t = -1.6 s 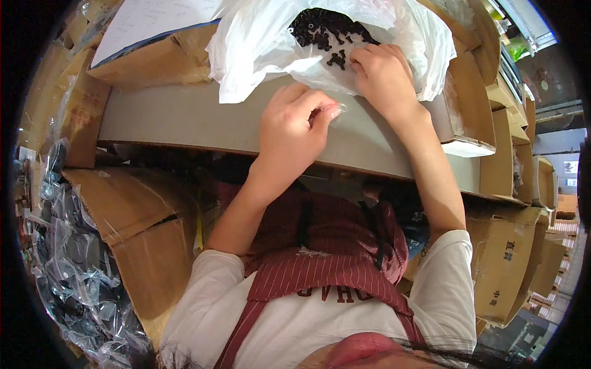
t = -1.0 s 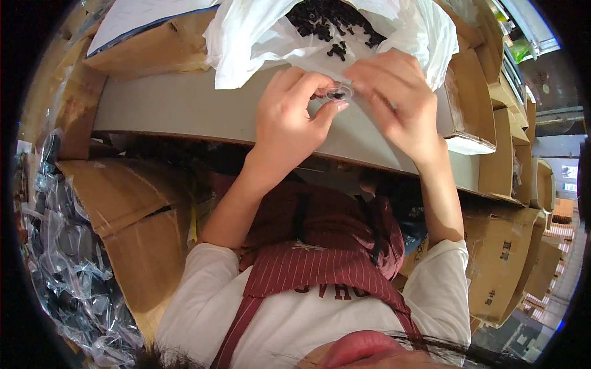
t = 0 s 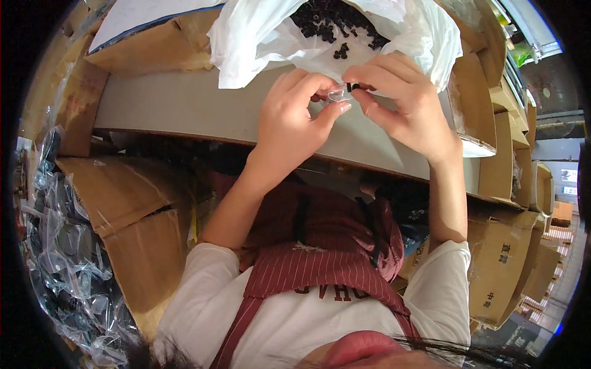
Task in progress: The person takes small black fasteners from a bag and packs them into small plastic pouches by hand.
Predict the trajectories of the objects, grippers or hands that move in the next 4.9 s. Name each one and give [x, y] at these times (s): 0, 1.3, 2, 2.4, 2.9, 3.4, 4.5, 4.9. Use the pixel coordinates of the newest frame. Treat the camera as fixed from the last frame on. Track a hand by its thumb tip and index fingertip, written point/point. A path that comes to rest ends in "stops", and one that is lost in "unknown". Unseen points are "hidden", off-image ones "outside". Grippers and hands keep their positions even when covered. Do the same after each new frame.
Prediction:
small clear plastic pouch: [336, 95] [337, 97] [336, 99] [335, 98] [333, 100] [333, 101] [345, 108] [335, 121]
small black fastener: hidden [346, 53] [347, 86] hidden hidden hidden hidden hidden
left hand: [341, 101]/[335, 90] [341, 102]/[336, 90] [342, 102]/[336, 90] [340, 104]/[335, 90] [343, 111]/[339, 87] [335, 106]/[329, 93] [337, 102]/[337, 91] [328, 105]/[327, 104]
right hand: [364, 95]/[354, 77] [364, 53]/[356, 41] [353, 94]/[352, 80] [353, 100]/[349, 96] [361, 110]/[348, 100] [345, 93]/[354, 87] [352, 108]/[355, 97] [341, 110]/[347, 103]

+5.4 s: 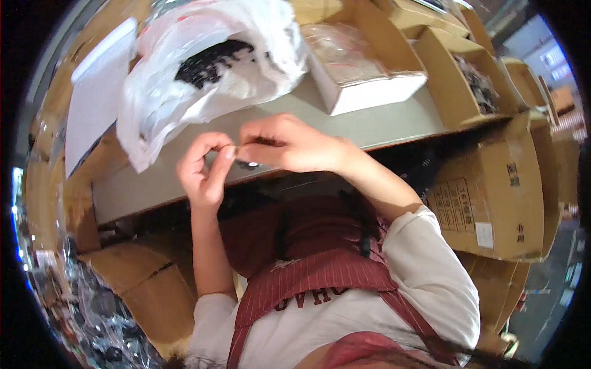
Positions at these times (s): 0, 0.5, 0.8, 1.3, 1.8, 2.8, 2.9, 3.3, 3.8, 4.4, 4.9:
small clear plastic pouch: hidden hidden hidden hidden [333, 36] [232, 128] [231, 127] [237, 140] [233, 150] [234, 135] [240, 132]
left hand: [227, 148]/[227, 145] [196, 124]/[199, 119] [214, 123]/[217, 118] [221, 125]/[225, 120] [222, 125]/[225, 119] [221, 124]/[225, 119] [219, 123]/[223, 118] [225, 124]/[227, 120] [233, 125]/[224, 146] [246, 127]/[230, 134] [250, 134]/[241, 124]
right hand: [243, 155]/[251, 155] [484, 45]/[470, 35] [343, 45]/[353, 37] [335, 43]/[352, 46] [338, 35]/[342, 41] [242, 48]/[238, 36] [248, 46]/[247, 33] [253, 58]/[237, 47] [289, 121]/[247, 115] [265, 87]/[265, 83] [261, 92]/[252, 91]

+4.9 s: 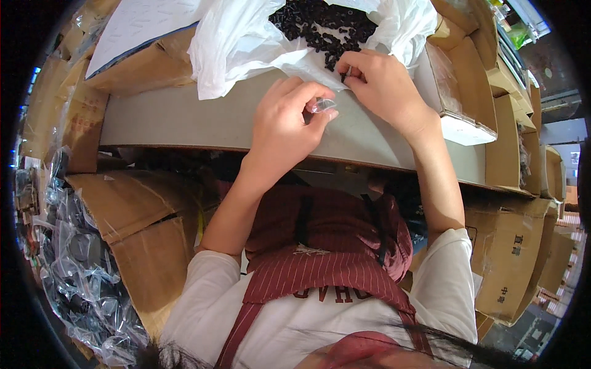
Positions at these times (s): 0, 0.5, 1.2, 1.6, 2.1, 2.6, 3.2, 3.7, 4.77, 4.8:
small black fastener: [344, 77] [335, 98] hidden hidden hidden hidden hidden hidden hidden hidden
small black fastener: hidden hidden hidden hidden [331, 72] [330, 75] [331, 88] [331, 101] [325, 97] [324, 99]
right hand: [355, 75]/[345, 70] [349, 97]/[339, 85] [358, 65]/[357, 62] [354, 69]/[336, 60] [343, 72]/[338, 63] [341, 76]/[329, 69] [347, 93]/[333, 86] [352, 99]/[342, 97] [343, 77]/[337, 65] [342, 75]/[336, 63]

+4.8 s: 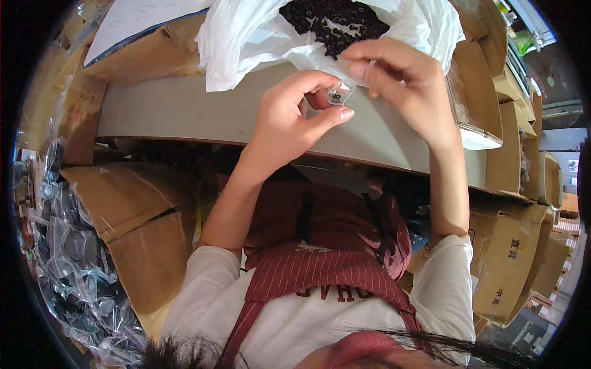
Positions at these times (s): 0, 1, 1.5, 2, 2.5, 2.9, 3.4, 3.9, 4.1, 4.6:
small clear plastic pouch: [339, 95] [336, 93] [338, 97] [340, 111] [331, 119] [485, 126] hidden hidden hidden hidden
small clear plastic pouch: hidden hidden hidden hidden hidden hidden hidden [467, 78] [477, 72] [370, 109]
left hand: [346, 112]/[340, 89] [345, 108]/[338, 88] [347, 111]/[344, 87] [331, 97]/[329, 98] [319, 101]/[315, 103] [308, 89]/[309, 84] [319, 85]/[323, 81] [320, 89]/[324, 83] [320, 88]/[324, 83] [350, 119]/[349, 68]
right hand: [357, 73]/[352, 61] [357, 71]/[363, 63] [363, 93]/[355, 86] [345, 101]/[352, 92] [346, 111]/[349, 107] [509, 144]/[499, 137] [458, 104]/[457, 82] [464, 71]/[462, 59] [473, 67]/[465, 62] [379, 130]/[370, 112]

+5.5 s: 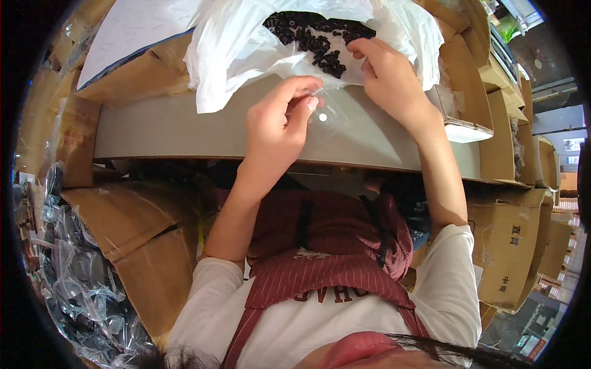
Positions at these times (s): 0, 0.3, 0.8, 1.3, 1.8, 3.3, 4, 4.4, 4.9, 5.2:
small clear plastic pouch: [328, 111] [327, 132] [330, 113] [324, 102] [323, 99] [325, 105] stops
left hand: [312, 92]/[321, 87] [320, 106]/[306, 118] [330, 111]/[320, 110] [328, 109]/[319, 101] [325, 109]/[319, 99] [337, 124]/[331, 102] [337, 122]/[329, 103] stops
right hand: [369, 65]/[349, 48] [354, 73]/[346, 61] [347, 87]/[345, 78] [346, 76]/[347, 66] [343, 80]/[341, 70] [375, 87]/[358, 55] [342, 80]/[346, 80] [336, 83]/[345, 84] [338, 103]/[335, 88] [329, 74]/[345, 68]

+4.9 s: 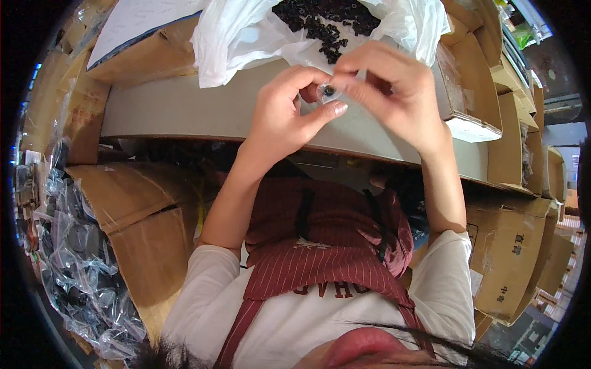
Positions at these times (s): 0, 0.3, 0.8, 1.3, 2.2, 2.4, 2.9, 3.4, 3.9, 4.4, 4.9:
small clear plastic pouch: [329, 92] [331, 94] [333, 92] [331, 92] [332, 93] [331, 94] [330, 94] [336, 101] [333, 117] [437, 133] hidden
small black fastener: hidden hidden hidden hidden [340, 59] [341, 59] [334, 80] hidden hidden hidden hidden
left hand: [341, 107]/[331, 86] [342, 108]/[332, 90] [339, 108]/[333, 88] [341, 108]/[332, 88] [344, 109]/[335, 90] [343, 108]/[332, 92] [342, 107]/[329, 91] [329, 95]/[327, 86] [323, 99]/[322, 97] [301, 87]/[303, 80] [307, 83]/[310, 78]
right hand: [341, 87]/[339, 73] [336, 62]/[353, 57] [350, 66]/[348, 61] [360, 56]/[358, 52] [354, 64]/[349, 47] [341, 62]/[350, 56] [357, 85]/[347, 67] [357, 102]/[360, 90] [339, 108]/[345, 99] [458, 139]/[449, 136] [468, 85]/[472, 76]

